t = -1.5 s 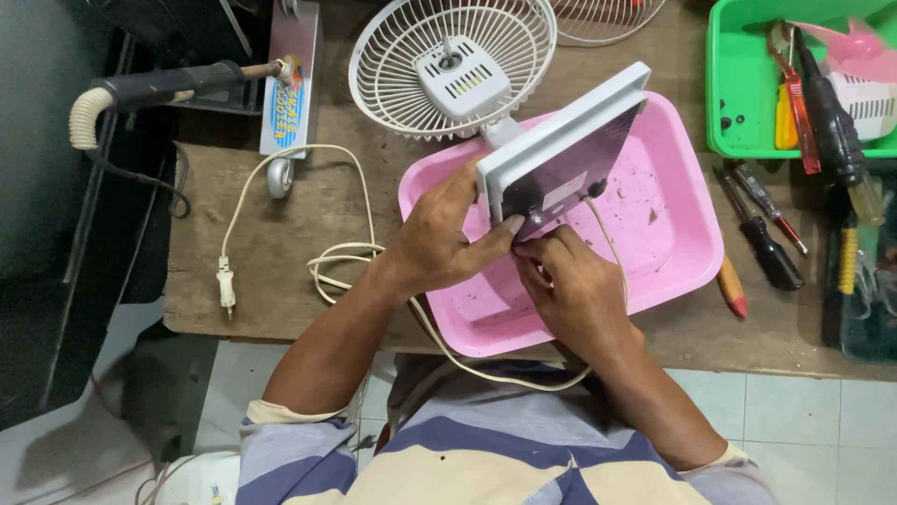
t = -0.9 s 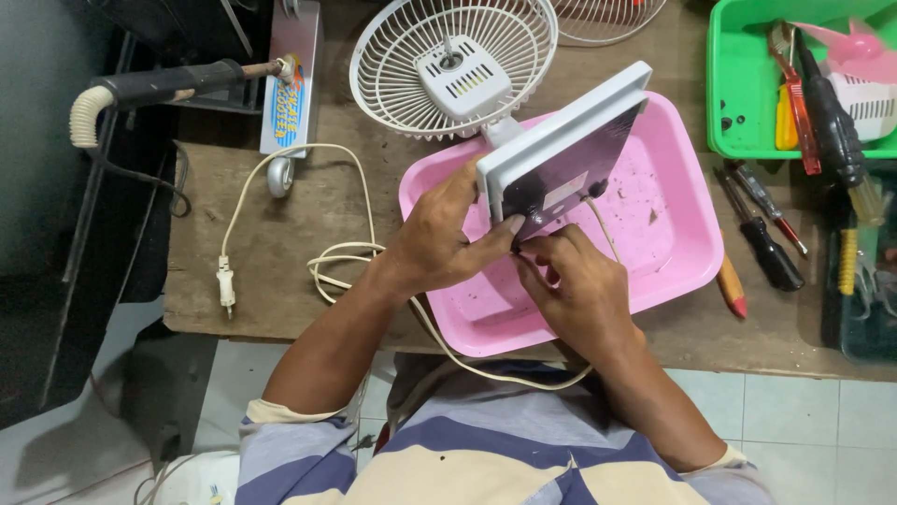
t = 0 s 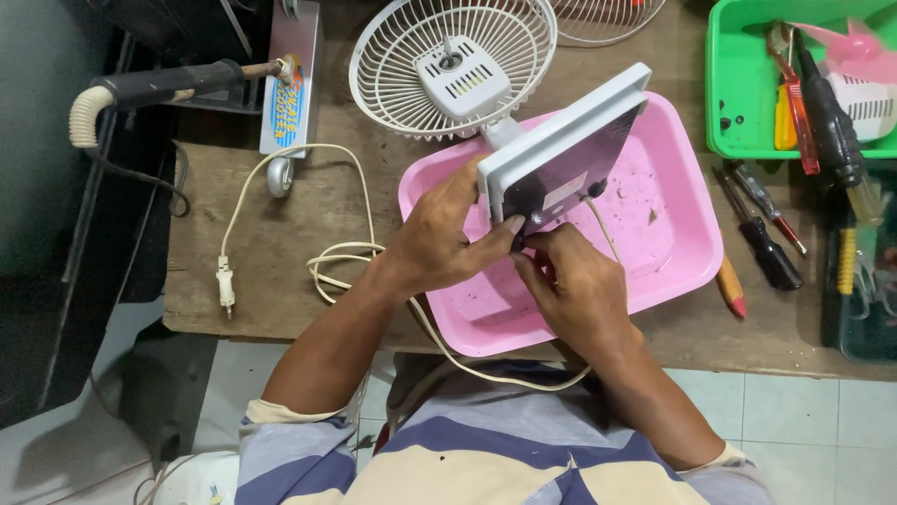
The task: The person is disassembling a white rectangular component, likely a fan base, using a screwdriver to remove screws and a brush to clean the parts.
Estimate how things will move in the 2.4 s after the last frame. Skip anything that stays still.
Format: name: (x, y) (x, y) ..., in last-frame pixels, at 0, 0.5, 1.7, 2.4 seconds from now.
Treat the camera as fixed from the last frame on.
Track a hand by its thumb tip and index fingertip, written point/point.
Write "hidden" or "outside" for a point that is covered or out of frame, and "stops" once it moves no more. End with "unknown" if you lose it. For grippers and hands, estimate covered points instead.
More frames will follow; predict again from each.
left hand: (508, 222)/(502, 163) (505, 241)/(479, 211) (500, 245)/(525, 243) (501, 246)/(527, 238)
right hand: (514, 254)/(525, 243) (721, 221)/(729, 216) (759, 256)/(765, 248) (773, 254)/(786, 240)

